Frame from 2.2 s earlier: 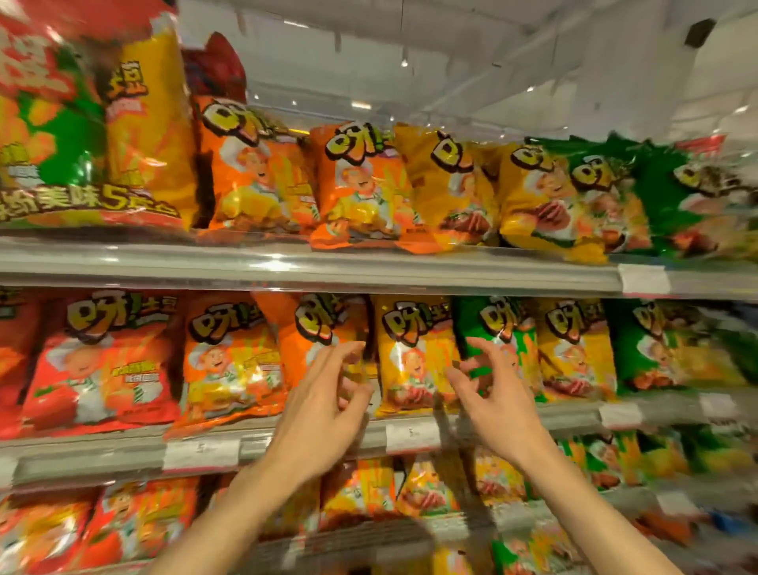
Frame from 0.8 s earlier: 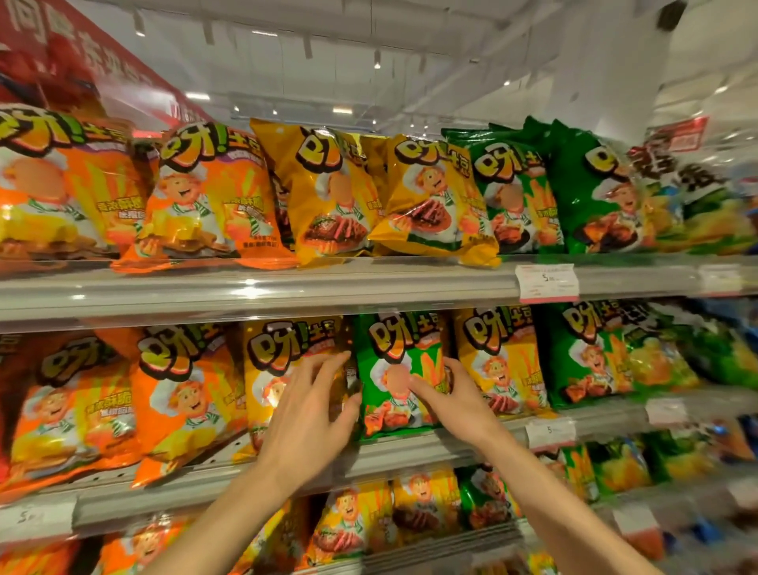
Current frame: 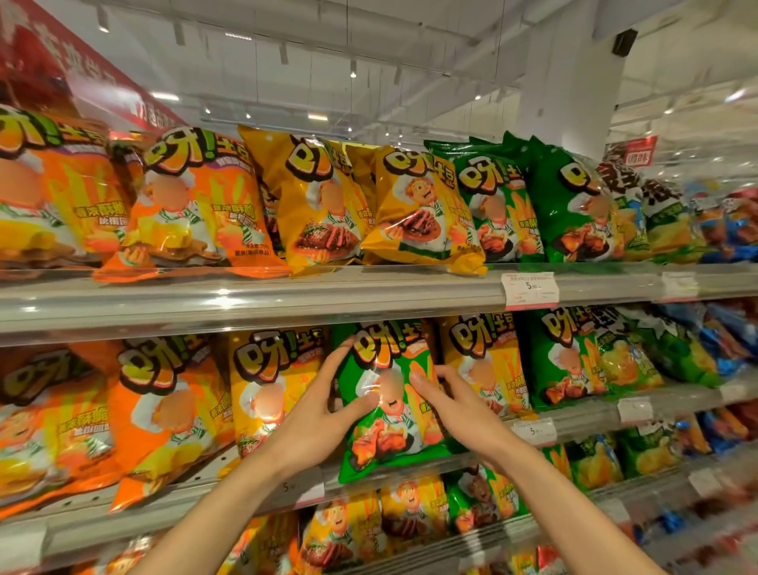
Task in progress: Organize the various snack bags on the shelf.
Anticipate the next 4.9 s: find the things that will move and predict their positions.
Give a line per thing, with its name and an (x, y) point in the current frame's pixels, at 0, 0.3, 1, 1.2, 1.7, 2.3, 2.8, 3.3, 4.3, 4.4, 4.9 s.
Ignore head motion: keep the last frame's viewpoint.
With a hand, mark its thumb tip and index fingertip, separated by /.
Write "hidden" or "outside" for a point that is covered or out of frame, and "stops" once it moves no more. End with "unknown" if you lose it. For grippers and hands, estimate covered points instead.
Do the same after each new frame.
green potato stick bag: (388, 397) (381, 406) (543, 376) (579, 365) (587, 363) (500, 363) (501, 365) (511, 360) hidden hidden hidden
yellow potato stick bag: (487, 366) (487, 366) (483, 365) (482, 364) (483, 365) (408, 374) (432, 375) (448, 374) (315, 418) hidden hidden
right hand: (416, 369)/(419, 365) (412, 392)/(419, 383) (561, 354)/(544, 352) (599, 346)/(574, 339) (605, 344)/(580, 339) (507, 353)/(512, 339) (483, 385)/(485, 352) (486, 380)/(485, 350) outside/(89, 501) outside outside

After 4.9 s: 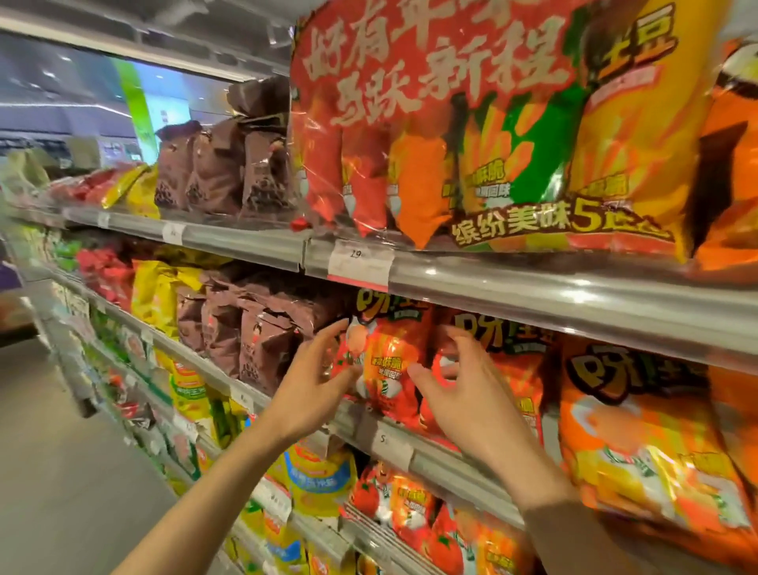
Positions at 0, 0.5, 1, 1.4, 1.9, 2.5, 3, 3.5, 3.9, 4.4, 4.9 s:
red tomato potato stick bag: (385, 353) (373, 353) (365, 345) (370, 350) (363, 346) (380, 353) (374, 351) (374, 350) (357, 349) stops
red tomato potato stick bag: (491, 379) (491, 379) (491, 379) (491, 379) (491, 379) (491, 379) (491, 379) (486, 386) (483, 389) (487, 390) (501, 395)
left hand: (364, 365)/(352, 318) (370, 336)/(369, 294) (368, 352)/(369, 292) (370, 344)/(382, 296) (357, 315)/(364, 284) (368, 321)/(388, 301) (353, 315)/(382, 304) (371, 335)/(368, 308) (441, 366)/(447, 322) (469, 355)/(460, 302) (482, 372)/(471, 310)
right hand: (410, 360)/(438, 323) (381, 346)/(411, 339) (365, 362)/(402, 298) (370, 367)/(407, 332) (387, 330)/(408, 345) (384, 338)/(410, 314) (383, 335)/(423, 319) (491, 363)/(544, 353) (486, 398)/(523, 375) (482, 398)/(540, 327) (487, 399)/(550, 328)

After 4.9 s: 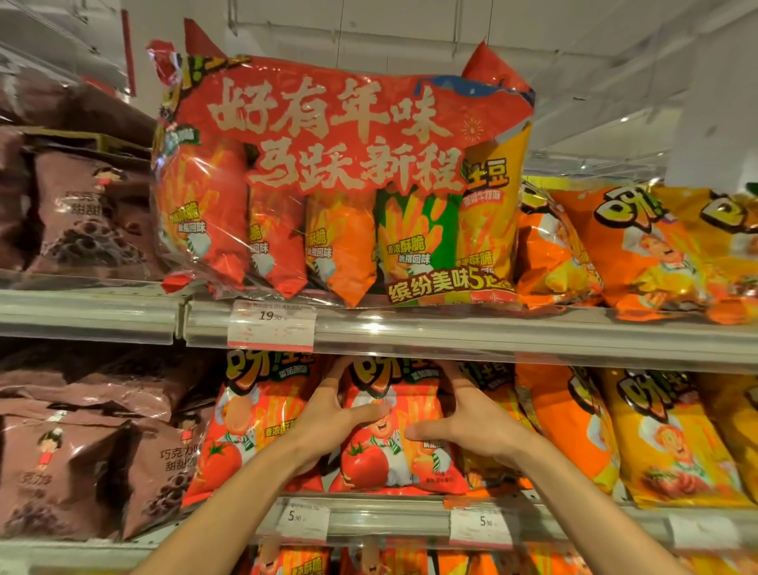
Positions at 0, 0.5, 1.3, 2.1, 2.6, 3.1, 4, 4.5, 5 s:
red tomato potato stick bag: (397, 424) (395, 425) (385, 423) (381, 423) (376, 424) (381, 422) (358, 420) stops
orange potato stick bag: (497, 424) (497, 424) (497, 424) (497, 424) (497, 424) (497, 424) (506, 424) (502, 434) (482, 450)
left hand: (390, 408)/(365, 354) (388, 426)/(360, 352) (289, 404)/(286, 375) (281, 405)/(281, 373) (282, 406)/(279, 366) (399, 419)/(395, 393) (514, 425)/(471, 374) (505, 427)/(469, 374) (480, 448)/(444, 384)
right hand: (403, 432)/(425, 358) (403, 427)/(425, 368) (391, 419)/(413, 376) (384, 405)/(400, 391) (324, 416)/(353, 385) (470, 410)/(472, 378) (567, 436)/(557, 400) (565, 419)/(548, 388) (498, 458)/(503, 373)

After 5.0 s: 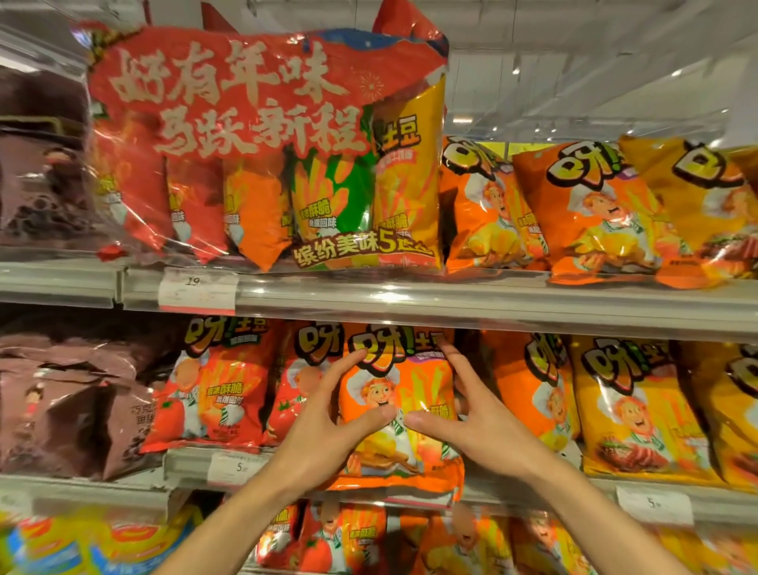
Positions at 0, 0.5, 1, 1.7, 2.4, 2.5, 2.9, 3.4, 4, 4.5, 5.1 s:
yellow potato stick bag: (637, 410) (637, 410) (637, 410) (637, 410) (637, 410) (637, 410) (635, 406) (660, 405) stops
red tomato potato stick bag: (310, 385) (310, 385) (324, 389) stops
orange potato stick bag: (399, 411) (420, 411) (434, 393) (427, 394) (431, 393) (431, 393) (431, 393) (431, 393) (431, 393) (431, 393) (446, 397)
orange potato stick bag: (533, 394) (533, 394) (533, 394) (533, 394) (533, 394) (525, 397) (533, 397) (534, 399) (546, 429) (571, 429) (535, 402)
left hand: (392, 409)/(369, 349) (414, 417)/(388, 332) (359, 387)/(354, 360) (355, 386)/(352, 360) (494, 382)/(470, 344) (540, 389)/(487, 338) (574, 388)/(508, 346) (540, 368)/(485, 326) unknown
right hand: (409, 419)/(435, 339) (445, 427)/(458, 345) (440, 402)/(468, 333) (403, 395)/(420, 367) (555, 388)/(557, 364) (598, 392)/(600, 373) (607, 419)/(610, 382) (609, 387)/(603, 351) (594, 432)/(585, 347) (620, 437)/(617, 348) (563, 391)/(578, 337)

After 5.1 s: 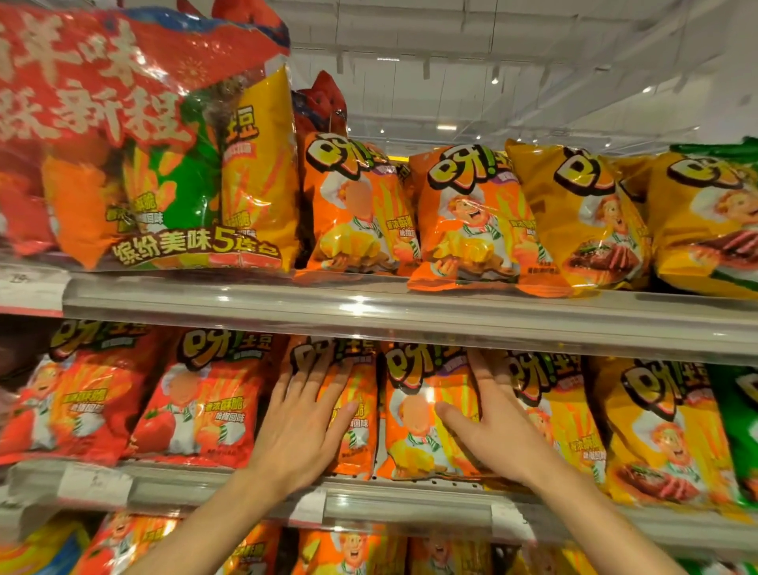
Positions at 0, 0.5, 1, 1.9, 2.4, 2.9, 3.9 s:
yellow potato stick bag: (550, 417) (550, 417) (550, 417) (554, 421) (564, 424) (562, 425) (570, 416)
orange potato stick bag: (429, 413) (430, 413) (424, 413) (412, 410) stops
left hand: (349, 401)/(343, 372) (348, 402)/(338, 374) (346, 401)/(337, 371) (533, 436)/(518, 392) (571, 466)/(516, 369) (559, 462)/(535, 376) (710, 450)/(653, 371)
right hand: (439, 402)/(467, 346) (396, 410)/(421, 381) (390, 404)/(420, 377) (574, 419)/(568, 388) (578, 470)/(557, 387) (571, 467)/(558, 391) (708, 450)/(702, 366)

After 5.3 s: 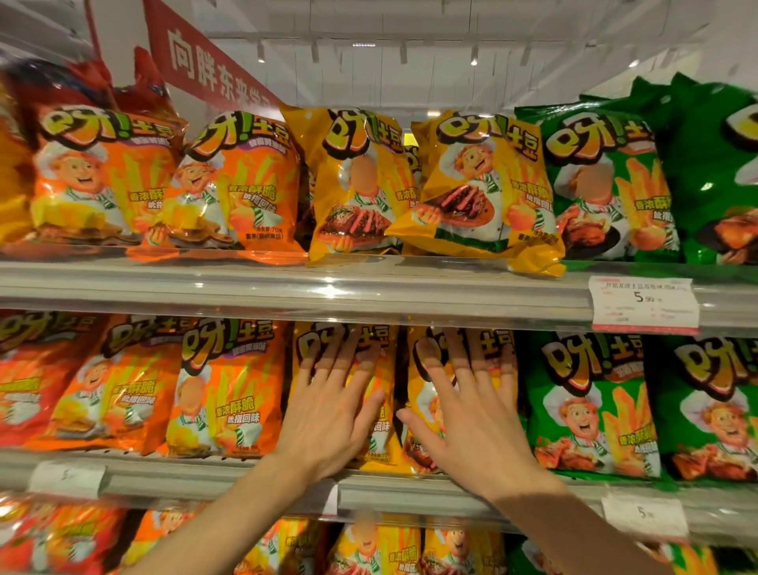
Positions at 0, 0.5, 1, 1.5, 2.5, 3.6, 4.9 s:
green potato stick bag: (590, 403) (590, 403) (578, 409) (600, 407) (593, 405) (630, 405) (624, 409)
green potato stick bag: (713, 409) (713, 409) (713, 409) (713, 409) (713, 409) (713, 409) (682, 412)
left hand: (381, 388)/(375, 348) (377, 388)/(374, 347) (453, 389)/(459, 361) (598, 408)/(566, 330) (524, 391)/(507, 361) outside/(734, 348) (641, 399)/(619, 350)
right hand: (405, 407)/(431, 359) (404, 402)/(426, 354) (572, 388)/(602, 367) (626, 420)/(638, 330) (605, 388)/(608, 350) outside (717, 400)/(722, 344)

